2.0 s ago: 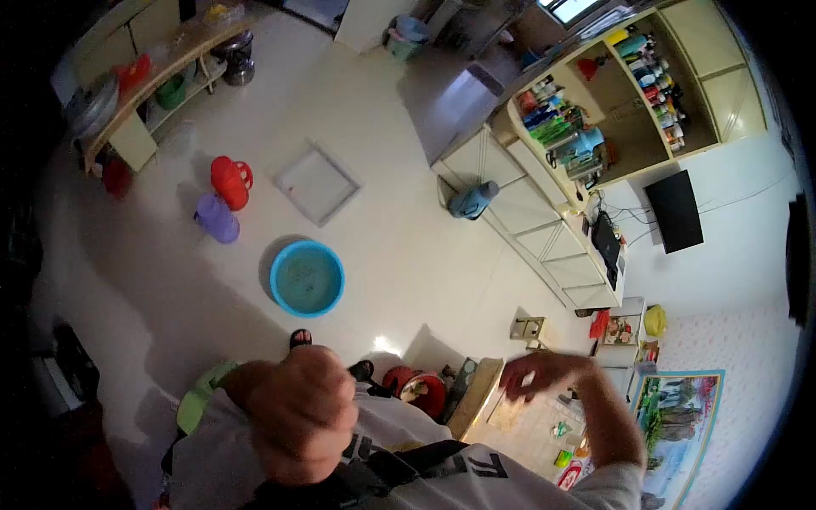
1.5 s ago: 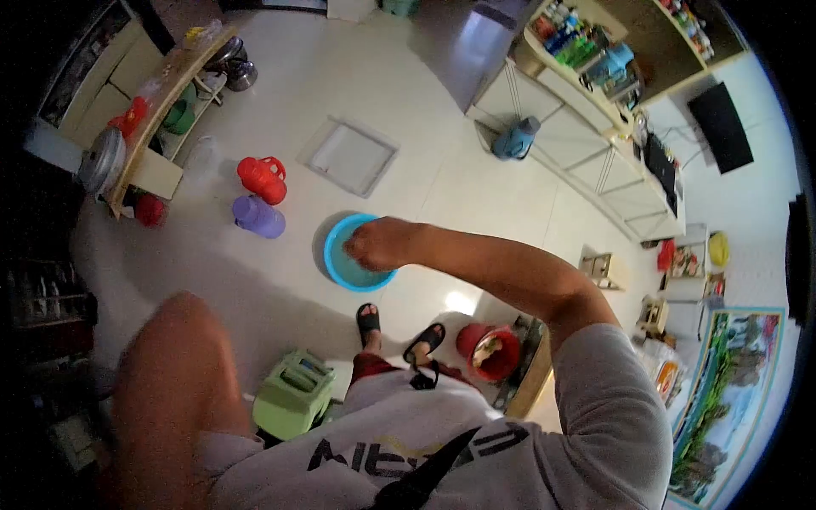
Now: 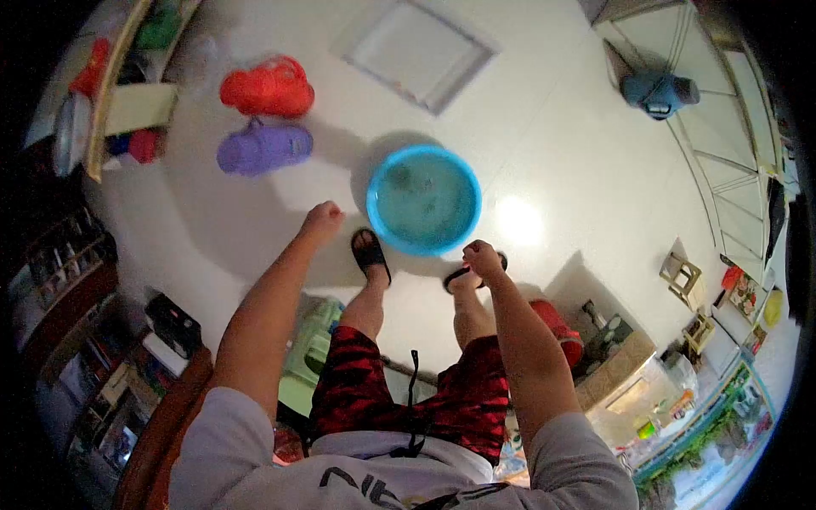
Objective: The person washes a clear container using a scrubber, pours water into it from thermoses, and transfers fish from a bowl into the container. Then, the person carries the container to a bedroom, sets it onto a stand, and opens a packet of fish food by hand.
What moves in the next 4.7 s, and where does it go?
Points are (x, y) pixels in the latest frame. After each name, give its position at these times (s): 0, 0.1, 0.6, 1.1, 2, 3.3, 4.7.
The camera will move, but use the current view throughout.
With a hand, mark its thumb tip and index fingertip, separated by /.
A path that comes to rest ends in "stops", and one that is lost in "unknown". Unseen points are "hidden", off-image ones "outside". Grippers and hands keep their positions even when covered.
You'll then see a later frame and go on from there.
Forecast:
clear plastic container with fish: (418, 54) (418, 54) (418, 54) (412, 49) (413, 64) (714, 147) (754, 323)
left hand: (340, 214)/(334, 215) (311, 195)/(305, 198) (325, 82)/(327, 89) (364, 82)/(361, 90) (372, 66)/(366, 66) unknown
right hand: (464, 248)/(464, 250) (467, 225)/(466, 229) (494, 93)/(495, 100) (447, 15)/(454, 7) (459, 24)/(473, 28) (767, 228)/(756, 245) (757, 357)/(752, 357)

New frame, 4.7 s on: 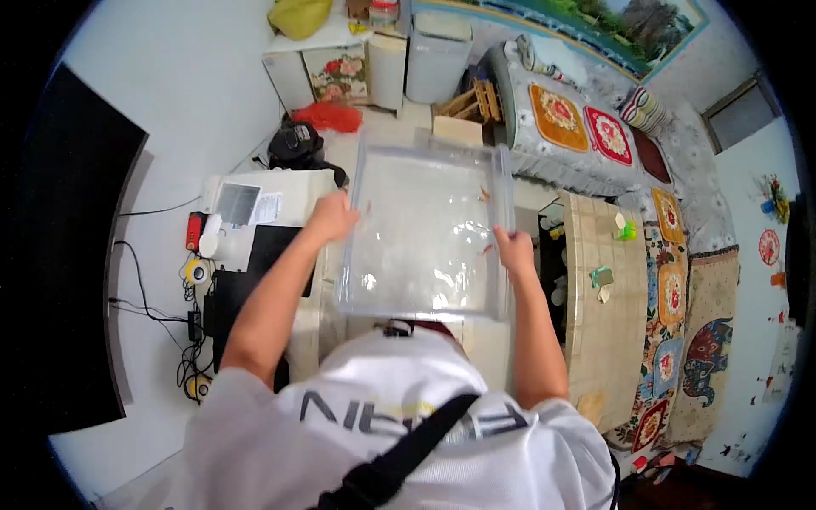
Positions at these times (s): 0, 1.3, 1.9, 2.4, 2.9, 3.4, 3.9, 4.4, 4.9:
clear plastic container with fish: (427, 232) (461, 7) (448, 8) (442, 11) (445, 7) (445, 12) stops
left hand: (354, 221)/(343, 221) (426, 1)/(420, 4) (416, 7)/(410, 9) (404, 16)/(403, 17) (410, 6)/(409, 7) (415, 11)/(410, 12) outside outside outside
right hand: (494, 227)/(502, 241) (490, 10)/(498, 19) (473, 8)/(480, 13) (466, 8)/(473, 13) (469, 8)/(476, 14) (469, 9)/(476, 16) (476, 15)/(483, 23) (471, 18)/(477, 24) (472, 24)/(476, 27)

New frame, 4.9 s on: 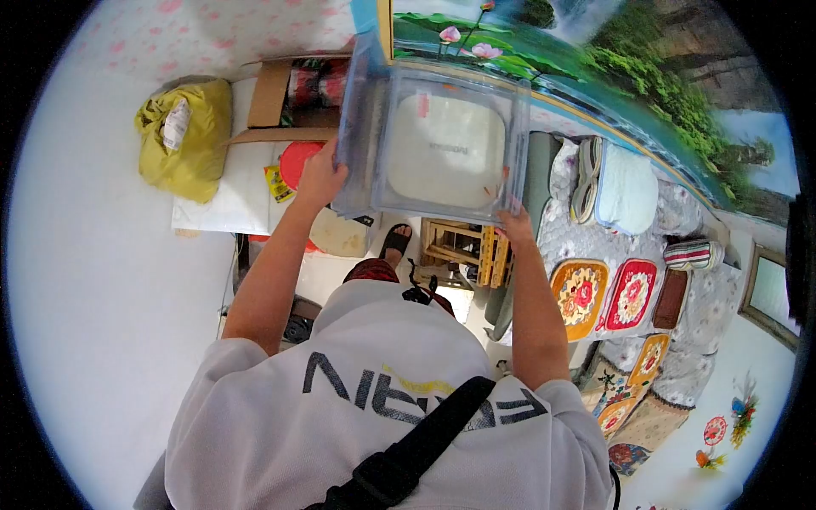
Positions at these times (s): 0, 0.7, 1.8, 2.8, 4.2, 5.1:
small white packet with blue labels: (310, 187) (314, 215) (261, 206) (256, 158) stops
left hand: (343, 165)/(339, 137) (334, 221)/(333, 211) (255, 213)/(252, 213) (345, 132)/(341, 112) (388, 127)/(383, 131) (377, 127)/(372, 126)
right hand: (498, 211)/(508, 197) (499, 210)/(509, 198) (498, 211)/(507, 197) (499, 212)/(512, 202) (502, 187)/(510, 193) (490, 185)/(499, 192)

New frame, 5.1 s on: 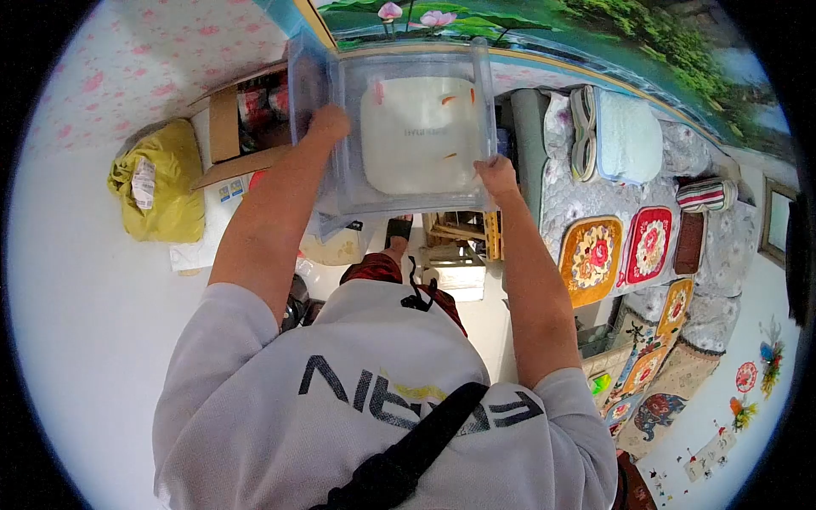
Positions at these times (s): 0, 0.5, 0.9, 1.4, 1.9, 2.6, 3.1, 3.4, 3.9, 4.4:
left hand: (341, 127)/(336, 127) (337, 122)/(333, 119) (334, 125)/(330, 121) (336, 123)/(330, 122) (339, 126)/(331, 123) (339, 120)/(332, 117) (338, 120)/(331, 118) (350, 134)/(342, 124) (287, 191)/(277, 184) (290, 189)/(284, 180)
right hand: (475, 163)/(487, 168) (470, 158)/(488, 159) (478, 164)/(497, 166) (479, 169)/(491, 174) (481, 167)/(491, 173) (478, 161)/(490, 173) (479, 159)/(490, 171) (476, 160)/(494, 161) (488, 155)/(492, 165) (502, 159)/(504, 160)

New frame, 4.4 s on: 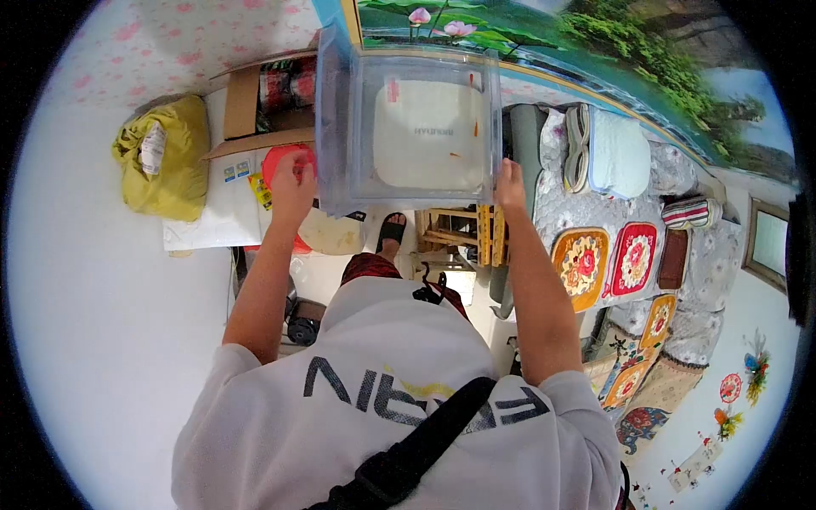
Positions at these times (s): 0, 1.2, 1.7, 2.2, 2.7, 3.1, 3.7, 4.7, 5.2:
left hand: (309, 166)/(304, 157) (351, 256)/(345, 250) (356, 256)/(351, 250) (354, 257)/(349, 251) (354, 258)/(349, 252) (354, 256)/(349, 250) (358, 251)/(352, 248) (272, 253)/(270, 247) (255, 173)/(251, 178)
right hand: (506, 159)/(506, 162) (471, 261)/(478, 262) (472, 270)/(477, 272) (471, 267)/(477, 270) (471, 269)/(476, 272) (473, 266)/(478, 267) (474, 271)/(480, 273) (449, 343)/(453, 337) (389, 333)/(393, 330)

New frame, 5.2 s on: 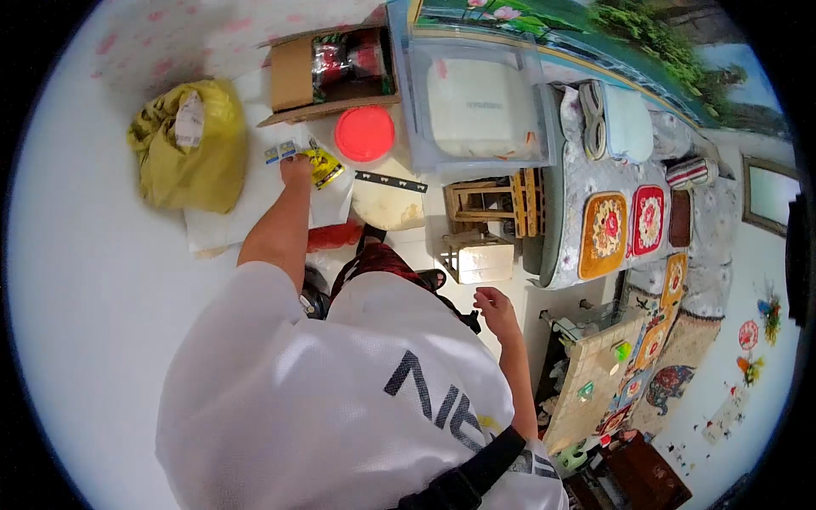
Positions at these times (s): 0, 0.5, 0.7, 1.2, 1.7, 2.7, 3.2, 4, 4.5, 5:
yellow fish food packet: (323, 166) (327, 194) (380, 230) (458, 268) (456, 264) (492, 281) (531, 307) (610, 315) (599, 269) (623, 137)
small metal clip: hidden hidden hidden (442, 258) (425, 232) (331, 163) stops
left hand: (301, 151)/(295, 158) (308, 190)/(309, 188) (365, 223)/(365, 219) (451, 270)/(446, 252) (415, 233)/(419, 226) (471, 269)/(472, 264) (537, 294)/(528, 298) (608, 318)/(599, 314) (586, 278)/(581, 277) (619, 129)/(620, 126)
right hand: (478, 295)/(477, 293) (454, 264)/(458, 258) (429, 270)/(439, 240) (452, 275)/(457, 263) (462, 275)/(464, 265) (495, 286)/(500, 270) (565, 297)/(564, 289) (618, 323)/(614, 309) (611, 304)/(612, 280) (635, 166)/(639, 173)

